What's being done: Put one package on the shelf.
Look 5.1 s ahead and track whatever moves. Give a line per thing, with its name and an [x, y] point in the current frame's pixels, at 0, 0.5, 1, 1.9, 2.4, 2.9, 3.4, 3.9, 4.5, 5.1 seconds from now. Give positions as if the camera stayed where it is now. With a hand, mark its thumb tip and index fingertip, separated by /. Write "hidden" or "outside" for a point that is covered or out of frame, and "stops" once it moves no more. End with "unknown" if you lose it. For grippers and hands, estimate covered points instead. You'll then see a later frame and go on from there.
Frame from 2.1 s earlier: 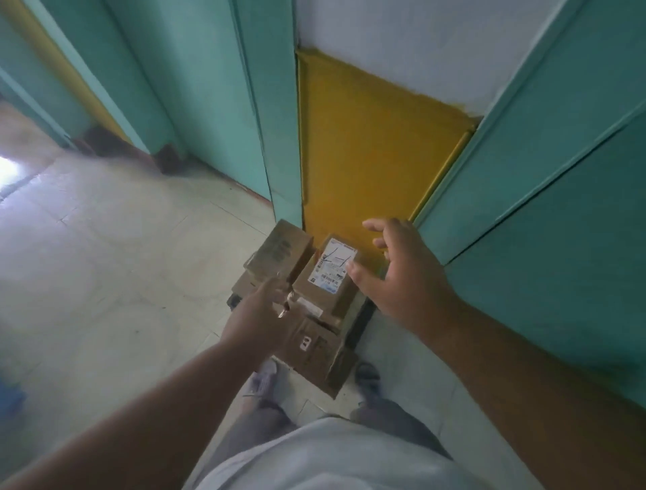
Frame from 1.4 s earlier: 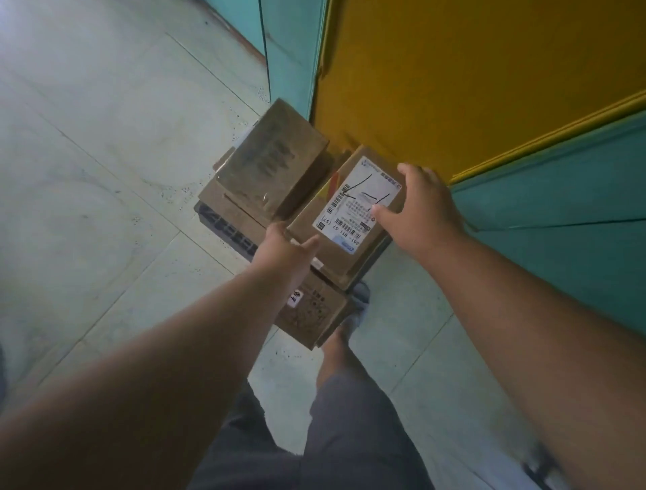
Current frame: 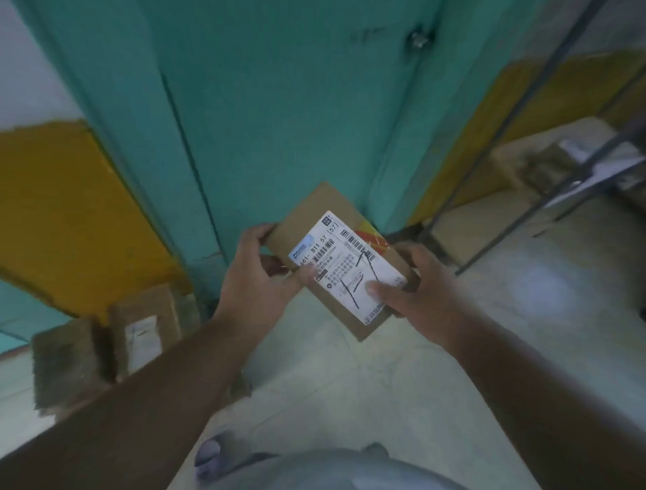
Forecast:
cardboard box with white label and red-yellow tape: [341, 261] outside outside outside outside outside [637, 131] outside outside hidden
left hand: [318, 270]/[283, 230] [637, 256]/[600, 212] outside outside outside/[642, 118] [624, 131]/[604, 116] [591, 147]/[577, 135] [612, 146]/[604, 132] outside outside
right hand: [367, 285]/[384, 261] outside outside outside outside [639, 141]/[637, 141] [614, 159]/[611, 159] [644, 140]/[639, 136] outside outside

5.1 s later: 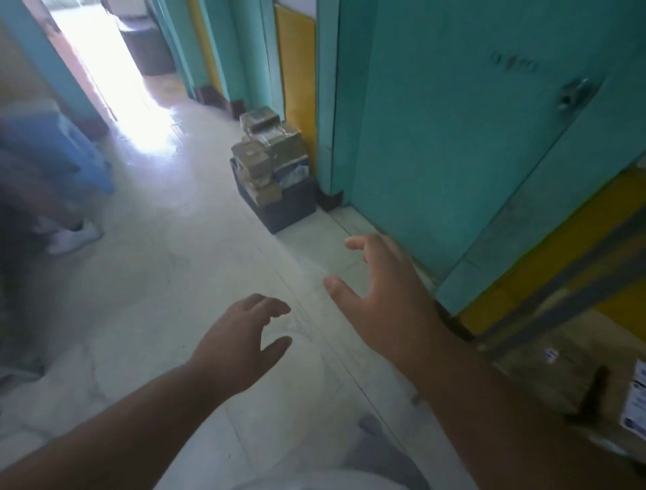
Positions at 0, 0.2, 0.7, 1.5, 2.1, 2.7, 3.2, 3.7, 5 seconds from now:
clear-taped cardboard box marked 1-6: [259, 120] [259, 120] [259, 120] [259, 120] [259, 120] [258, 120] [241, 83] [241, 50] [313, 153]
left hand: [287, 342]/[286, 312] [268, 270]/[266, 248] [173, 161]/[167, 147] [215, 71]/[216, 68] [230, 100]/[233, 101] [247, 118]/[245, 131] [226, 89]/[229, 97] [225, 54]/[230, 60] [294, 154]/[318, 143]
right hand: [326, 273]/[343, 238] [290, 195]/[305, 169] [177, 79]/[187, 67] [226, 28]/[235, 23] [234, 74]/[244, 72] [263, 111]/[275, 105] [242, 62]/[256, 71] [244, 24]/[250, 32] [310, 126]/[341, 119]

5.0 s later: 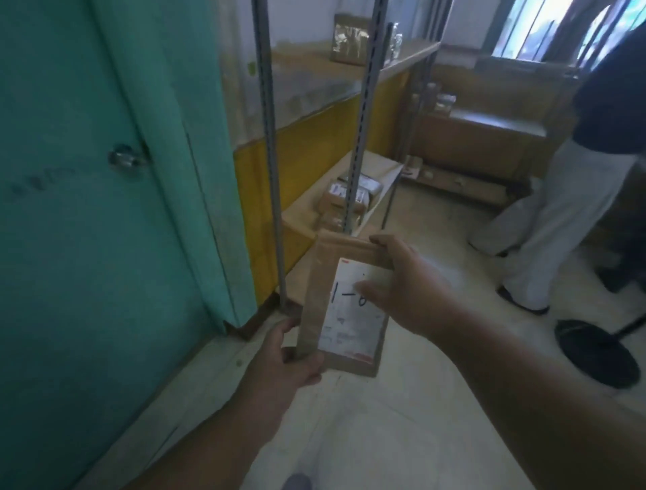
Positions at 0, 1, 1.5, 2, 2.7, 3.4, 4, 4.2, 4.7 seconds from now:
clear-taped cardboard box marked 1-6: [346, 305] [477, 144] [455, 90] [408, 33] [345, 31] [324, 57] [326, 45] [326, 45] hidden
left hand: [325, 355]/[306, 321] [476, 158]/[474, 135] [465, 101]/[459, 84] [464, 36]/[460, 24] [428, 24]/outside [412, 16]/[402, 1] [459, 40]/[443, 40] [493, 79]/[470, 84] [451, 246]/[442, 255]
right hand: [356, 283]/[366, 237] [511, 117]/[523, 87] [498, 59]/[510, 33] outside outside outside outside [515, 22]/[501, 3] [500, 155]/[484, 140]

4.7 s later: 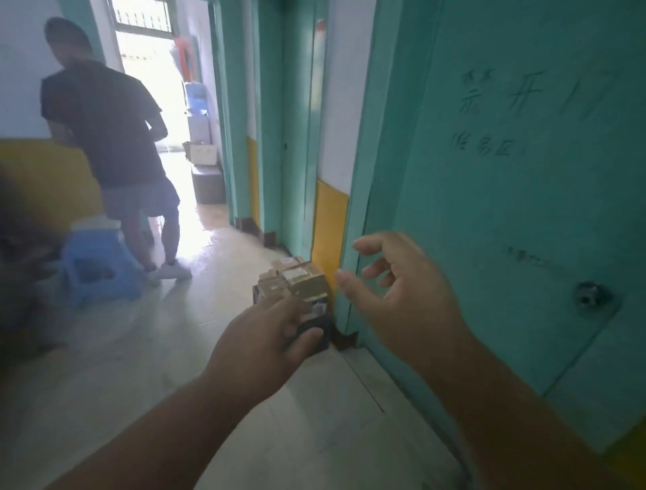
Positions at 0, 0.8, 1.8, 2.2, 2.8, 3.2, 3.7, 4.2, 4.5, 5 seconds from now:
cardboard box with small sticker and blue-white 1-7 label: [273, 288] [273, 288] [273, 288] [273, 286] [276, 282] [269, 225] [269, 225] [265, 254] [266, 292] outside
left hand: [320, 333]/[315, 314] [256, 227]/[257, 225] [265, 228]/[264, 229] [264, 268]/[265, 269] [258, 267]/[263, 269] [260, 214]/[258, 221] [256, 208]/[255, 218] [254, 238]/[268, 238] [248, 271]/[271, 271] outside
right hand: [337, 273]/[346, 249] [273, 183]/[281, 179] [272, 202]/[279, 204] [275, 259]/[281, 262] [274, 273]/[282, 279] [264, 203]/[274, 207] [265, 204]/[277, 204] [250, 227]/[267, 222] [246, 261]/[259, 255] outside

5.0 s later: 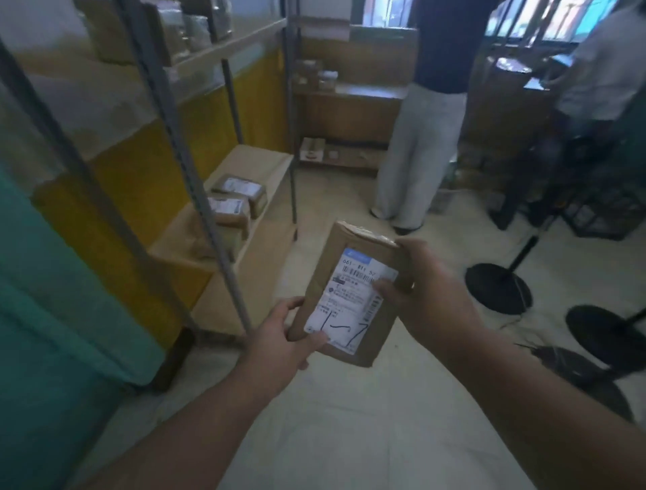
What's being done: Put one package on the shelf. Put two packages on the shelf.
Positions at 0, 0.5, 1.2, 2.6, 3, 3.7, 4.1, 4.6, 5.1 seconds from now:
cardboard box with small sticker and blue-white 1-7 label: [350, 295] [387, 187] [286, 136] [248, 162] [248, 162] hidden hidden hidden hidden
left hand: [325, 331]/[309, 303] [372, 213]/[364, 195] [286, 152]/[276, 150] [277, 162]/[271, 165] [311, 205]/[306, 210] [321, 376]/[314, 415] outside unknown
right hand: [376, 281]/[391, 245] [403, 175]/[409, 153] [291, 123]/[285, 107] [267, 144]/[255, 145] [295, 168]/[280, 171] [285, 342]/[251, 368] outside unknown

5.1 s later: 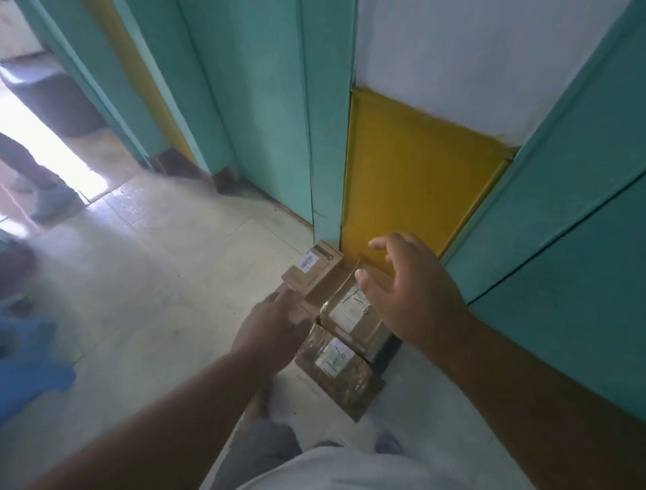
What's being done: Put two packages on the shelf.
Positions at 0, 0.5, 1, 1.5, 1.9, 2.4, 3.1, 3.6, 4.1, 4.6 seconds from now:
slim printed cardboard box with barcode sticker: [313, 267] [313, 267] [314, 266] [280, 249] [262, 265] [260, 272] [267, 264] [266, 262] [245, 222] [267, 192]
plain flat cardboard box: hidden [330, 291] [330, 291] [330, 291] [327, 288] [327, 289] [323, 286] [315, 280] [315, 244] [369, 254]
left hand: [308, 318]/[306, 295] [276, 253]/[280, 243] [293, 268]/[290, 263] [263, 259]/[264, 259] [244, 280]/[250, 279] [240, 283]/[245, 280] [248, 273]/[247, 273] [246, 265]/[249, 266] [223, 229]/[226, 228] [222, 192]/[230, 185]
right hand: [360, 269]/[370, 242] [301, 226]/[320, 219] [305, 267]/[319, 265] [301, 271]/[313, 270] [283, 293]/[312, 278] [288, 294]/[303, 273] [291, 294]/[304, 293] [296, 285]/[308, 290] [287, 251]/[291, 252] [274, 264]/[299, 265]

